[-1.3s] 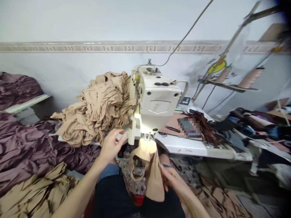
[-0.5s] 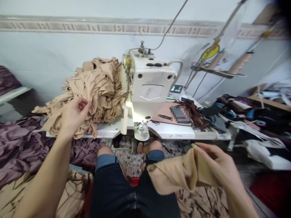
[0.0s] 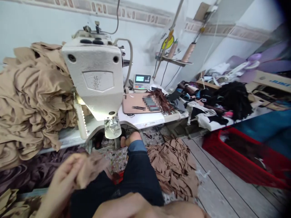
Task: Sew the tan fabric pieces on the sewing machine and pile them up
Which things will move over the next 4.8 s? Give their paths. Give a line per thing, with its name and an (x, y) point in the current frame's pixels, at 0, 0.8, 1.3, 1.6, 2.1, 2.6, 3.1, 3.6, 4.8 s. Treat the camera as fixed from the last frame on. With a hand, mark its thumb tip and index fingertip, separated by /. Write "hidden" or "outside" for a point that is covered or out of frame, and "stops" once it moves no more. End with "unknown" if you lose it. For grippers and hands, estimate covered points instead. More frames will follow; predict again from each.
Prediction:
tan fabric piece: (92, 168) (112, 190) (117, 171) (114, 168) (116, 150) (117, 141) (113, 144) (104, 147) (117, 168)
left hand: (86, 160)/(85, 161) (121, 180)/(119, 181) (111, 165)/(113, 158) (103, 159)/(110, 158) (105, 139)/(103, 146) (107, 126)/(101, 129) (97, 136)/(97, 139) (91, 144)/(93, 149) (106, 159)/(113, 157)

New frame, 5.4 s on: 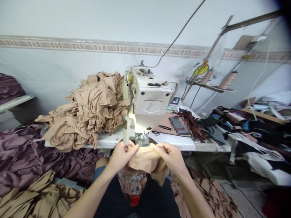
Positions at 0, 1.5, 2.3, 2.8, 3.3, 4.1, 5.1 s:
tan fabric piece: (148, 162) (150, 170) hidden hidden hidden hidden hidden
tan fabric piece: hidden (98, 105) (137, 209) (145, 197) (138, 191) (142, 170) (149, 154)
left hand: (139, 146)/(134, 151) (101, 112)/(100, 113) (132, 190)/(132, 188) (138, 192)/(141, 180) (140, 182)/(136, 194) (133, 162)/(137, 168) (142, 136)/(136, 135)
right hand: (154, 145)/(154, 151) (162, 173)/(166, 182) (127, 190)/(132, 196) (142, 189)/(150, 201) (143, 189)/(142, 181) (149, 161)/(149, 169) (153, 138)/(155, 145)

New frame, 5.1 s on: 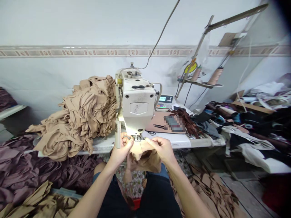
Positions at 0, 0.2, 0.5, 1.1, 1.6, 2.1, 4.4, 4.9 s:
tan fabric piece: (143, 156) (139, 159) (128, 158) (130, 185) (133, 213) (136, 198) hidden hidden
left hand: (135, 138)/(130, 138) (128, 140)/(127, 142) (116, 151)/(114, 157) (124, 180)/(120, 184) (138, 190)/(129, 204) (140, 196)/(135, 194) (99, 135)/(98, 130) (102, 120)/(100, 124)
right hand: (146, 139)/(149, 146) (149, 143)/(151, 152) (149, 159)/(147, 166) (136, 175)/(142, 184) (133, 208)/(150, 208) (137, 193)/(143, 204) unknown

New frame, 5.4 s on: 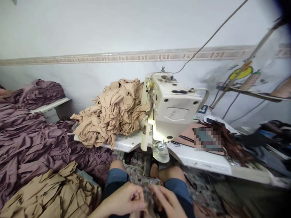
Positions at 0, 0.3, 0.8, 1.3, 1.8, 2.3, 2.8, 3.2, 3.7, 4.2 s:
tan fabric piece: (142, 211) (147, 213) (158, 208) (156, 195) (157, 178) (162, 164) (161, 162) (147, 163) (152, 182) outside
left hand: (146, 208)/(140, 205) (141, 205)/(137, 206) (159, 195)/(157, 191) (150, 178)/(156, 180) (153, 160)/(154, 168) (158, 147)/(152, 147) (155, 143)/(151, 144) (138, 150)/(136, 157) (144, 172)/(139, 180) (158, 206)/(150, 207)
right hand: (149, 192)/(144, 199) (138, 204)/(150, 217) (160, 200)/(163, 206) (164, 182)/(165, 195) (169, 161)/(170, 170) (172, 150)/(176, 161) (174, 151)/(175, 160) (161, 175)/(157, 174) (160, 177)/(167, 193) (159, 208)/(167, 215)

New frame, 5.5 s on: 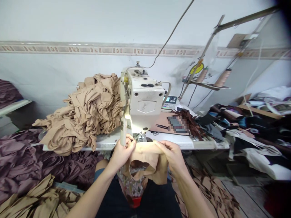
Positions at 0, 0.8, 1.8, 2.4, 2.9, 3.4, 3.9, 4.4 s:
tan fabric piece: (148, 160) (148, 170) hidden hidden hidden hidden hidden hidden
tan fabric piece: hidden hidden (97, 127) (128, 190) (141, 184) (140, 176) (137, 168) (143, 155)
left hand: (136, 141)/(133, 142) (117, 138)/(118, 137) (114, 145)/(110, 146) (125, 188)/(123, 187) (138, 177)/(135, 183) (132, 167)/(137, 169) (135, 147)/(133, 153) (137, 137)/(134, 136)
right hand: (155, 142)/(155, 147) (161, 168)/(164, 178) (177, 173)/(177, 174) (125, 187)/(134, 193) (142, 179)/(147, 187) (147, 167)/(147, 176) (149, 148)/(150, 156) (151, 138)/(153, 147)

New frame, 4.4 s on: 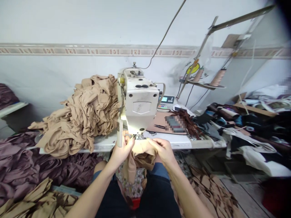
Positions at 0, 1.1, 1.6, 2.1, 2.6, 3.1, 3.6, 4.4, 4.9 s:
tan fabric piece: (140, 156) (130, 169) (139, 205) (137, 194) (139, 179) (141, 178) (141, 166) (144, 158) (149, 173)
left hand: (134, 138)/(131, 137) (126, 166)/(124, 174) (141, 179)/(137, 188) (134, 183)/(130, 189) (129, 165)/(134, 169) (129, 166)/(134, 165) (133, 149)/(131, 156) (132, 138)/(130, 140) (87, 123)/(87, 121)
right hand: (148, 139)/(151, 147) (134, 162)/(135, 168) (135, 202)/(137, 208) (140, 183)/(142, 187) (145, 163)/(145, 170) (147, 162)/(147, 169) (150, 148)/(150, 153) (152, 148)/(153, 155) (159, 168)/(157, 173)

